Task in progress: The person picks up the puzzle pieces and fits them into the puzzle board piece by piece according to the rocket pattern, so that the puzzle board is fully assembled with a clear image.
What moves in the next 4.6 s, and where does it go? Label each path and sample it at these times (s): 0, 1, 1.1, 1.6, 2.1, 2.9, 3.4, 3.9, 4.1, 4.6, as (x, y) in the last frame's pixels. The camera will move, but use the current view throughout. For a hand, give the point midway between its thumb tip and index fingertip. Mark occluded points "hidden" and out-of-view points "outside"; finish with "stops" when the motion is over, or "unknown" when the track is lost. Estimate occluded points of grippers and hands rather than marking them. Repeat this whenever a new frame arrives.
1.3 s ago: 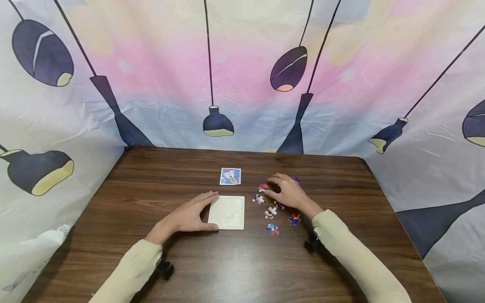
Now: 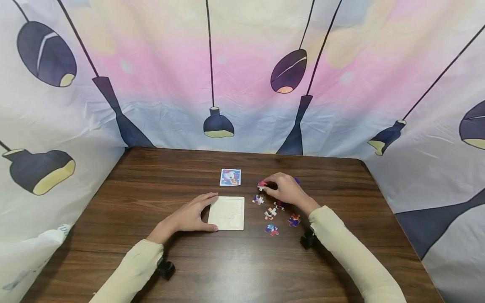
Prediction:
red and white corner puzzle piece: (261, 185) (233, 197) (231, 198) (223, 201) (221, 203) stops
right hand: (257, 185) (229, 198) (227, 199) (219, 203) (217, 205) (214, 202) (237, 192) (271, 182) (276, 182) (278, 183)

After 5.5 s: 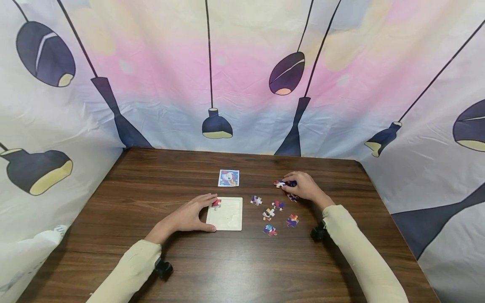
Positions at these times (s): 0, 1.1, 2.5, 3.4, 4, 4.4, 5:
red, white and blue edge puzzle piece: (280, 183) (254, 189) (227, 202) stops
right hand: (276, 185) (250, 190) (220, 203) (220, 205) (235, 195) (264, 183) (287, 181)

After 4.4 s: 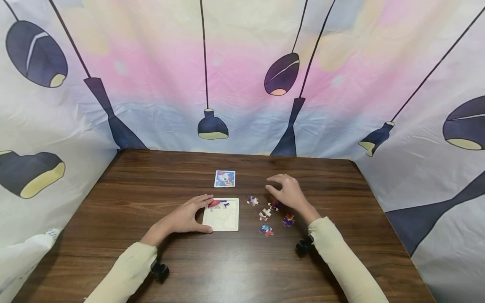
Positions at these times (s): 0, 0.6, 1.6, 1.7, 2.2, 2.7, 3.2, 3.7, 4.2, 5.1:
dark purple corner puzzle piece: (288, 183) (288, 183) (290, 182) (289, 183) (279, 182) (259, 189) (242, 198) (234, 203) stops
right hand: (260, 184) (283, 181) (285, 183) (285, 183) (274, 182) (254, 190) (236, 198) (227, 203) stops

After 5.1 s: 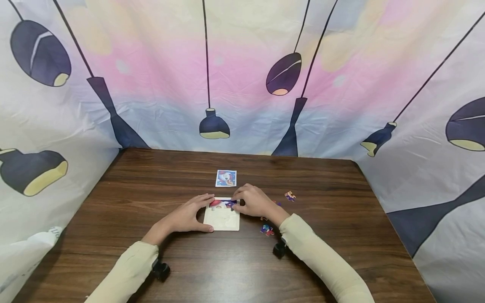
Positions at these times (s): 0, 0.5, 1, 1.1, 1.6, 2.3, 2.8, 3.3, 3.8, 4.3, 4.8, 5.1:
white and purple edge puzzle piece: (254, 200) (254, 200) (254, 200) (254, 200) (254, 200) (253, 200) (253, 200) (254, 200) (250, 199) (235, 205) (221, 209) (217, 211)
right hand: (225, 205) (225, 205) (233, 199) (236, 197) (253, 198) (253, 200) (248, 202) (249, 202) (245, 200) (230, 206) (216, 212) (211, 212)

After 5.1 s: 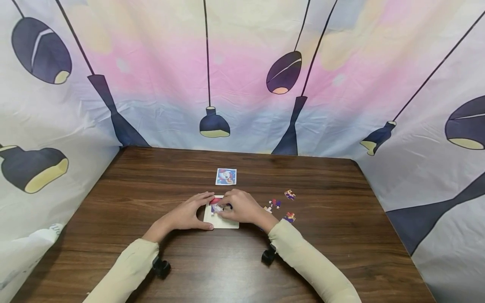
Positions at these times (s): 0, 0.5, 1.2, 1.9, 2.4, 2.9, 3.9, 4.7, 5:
white and orange center puzzle piece: (268, 209) (268, 209) (268, 209) (268, 209) (268, 209) (265, 211) (261, 206) (254, 203) (246, 203)
right hand: (211, 210) (208, 211) (208, 212) (231, 202) (253, 204) (260, 211) (255, 209) (249, 205) (241, 206)

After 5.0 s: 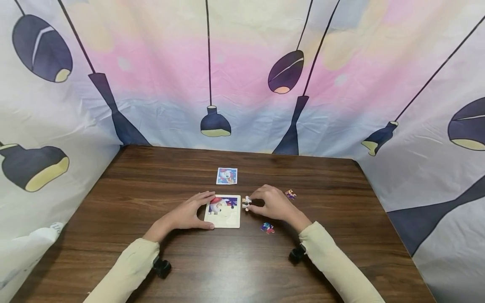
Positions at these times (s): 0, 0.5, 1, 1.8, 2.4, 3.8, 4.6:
white and orange center puzzle piece: (247, 203) (230, 208) (224, 207) stops
right hand: (241, 205) (225, 209) (219, 210) (216, 210) (217, 209) (273, 204) (273, 206)

